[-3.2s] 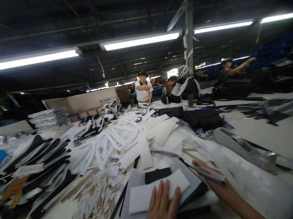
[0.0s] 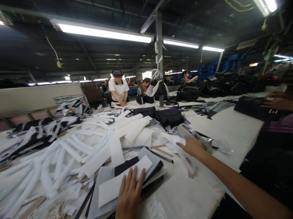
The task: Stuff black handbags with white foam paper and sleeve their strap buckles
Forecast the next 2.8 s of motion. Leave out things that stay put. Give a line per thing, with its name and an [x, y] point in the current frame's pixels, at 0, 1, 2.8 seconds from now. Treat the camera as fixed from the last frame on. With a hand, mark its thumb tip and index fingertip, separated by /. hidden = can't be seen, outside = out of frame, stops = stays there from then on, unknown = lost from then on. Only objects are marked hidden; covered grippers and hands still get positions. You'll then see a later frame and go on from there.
right hand: [177, 142]/[185, 139] [183, 144]/[181, 133] [182, 144]/[183, 142]

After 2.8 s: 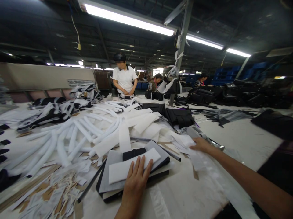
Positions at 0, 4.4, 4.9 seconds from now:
right hand: [190, 145]/[190, 144] [131, 96]/[129, 91] [162, 175]/[151, 159]

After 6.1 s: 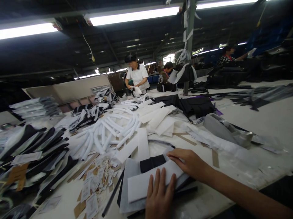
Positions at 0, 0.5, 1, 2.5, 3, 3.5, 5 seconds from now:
small clear plastic sleeve: [178, 168] hidden hidden [173, 180] hidden hidden [173, 175]
right hand: [171, 158]/[166, 157] [153, 149]/[155, 146] [156, 145]/[155, 138] [167, 173]/[164, 174] [156, 145]/[155, 145] [164, 152]/[162, 153] [174, 176]/[171, 177]

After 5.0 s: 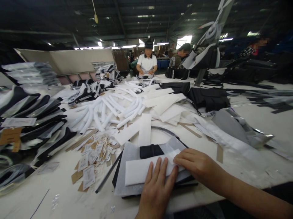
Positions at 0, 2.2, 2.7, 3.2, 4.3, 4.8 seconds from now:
small clear plastic sleeve: [177, 163] hidden [179, 168] [179, 168] outside [201, 216]
right hand: [180, 165]/[175, 165] [161, 144]/[160, 145] [162, 146]/[157, 139] [169, 150]/[171, 150] [198, 213]/[182, 203] [205, 210]/[193, 206]

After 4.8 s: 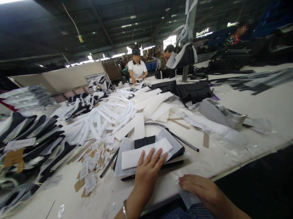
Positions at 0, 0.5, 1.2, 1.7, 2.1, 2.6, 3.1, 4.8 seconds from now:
small clear plastic sleeve: [188, 195] [185, 197] [166, 185] [166, 185] [166, 185] [181, 205] [169, 173] [165, 147]
right hand: [191, 190]/[182, 188] [199, 214]/[187, 208] [155, 141]/[152, 136] [156, 139]/[158, 140] [193, 199]/[180, 183] [190, 210]/[179, 202] [178, 165]/[166, 165] [206, 114]/[204, 113]

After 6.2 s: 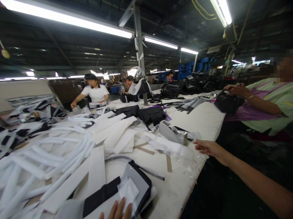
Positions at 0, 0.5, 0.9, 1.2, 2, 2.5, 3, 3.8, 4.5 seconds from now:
small clear plastic sleeve: [130, 193] [130, 193] [130, 193] [130, 193] [133, 199] [133, 195] [127, 195] stops
right hand: [196, 140]/[193, 144] [202, 145]/[199, 146] [185, 178]/[184, 175] [139, 213]/[147, 203] [122, 194]/[125, 185] [122, 183]/[124, 174] [116, 175]/[113, 179] [117, 176]/[119, 177] [119, 182]/[121, 182]

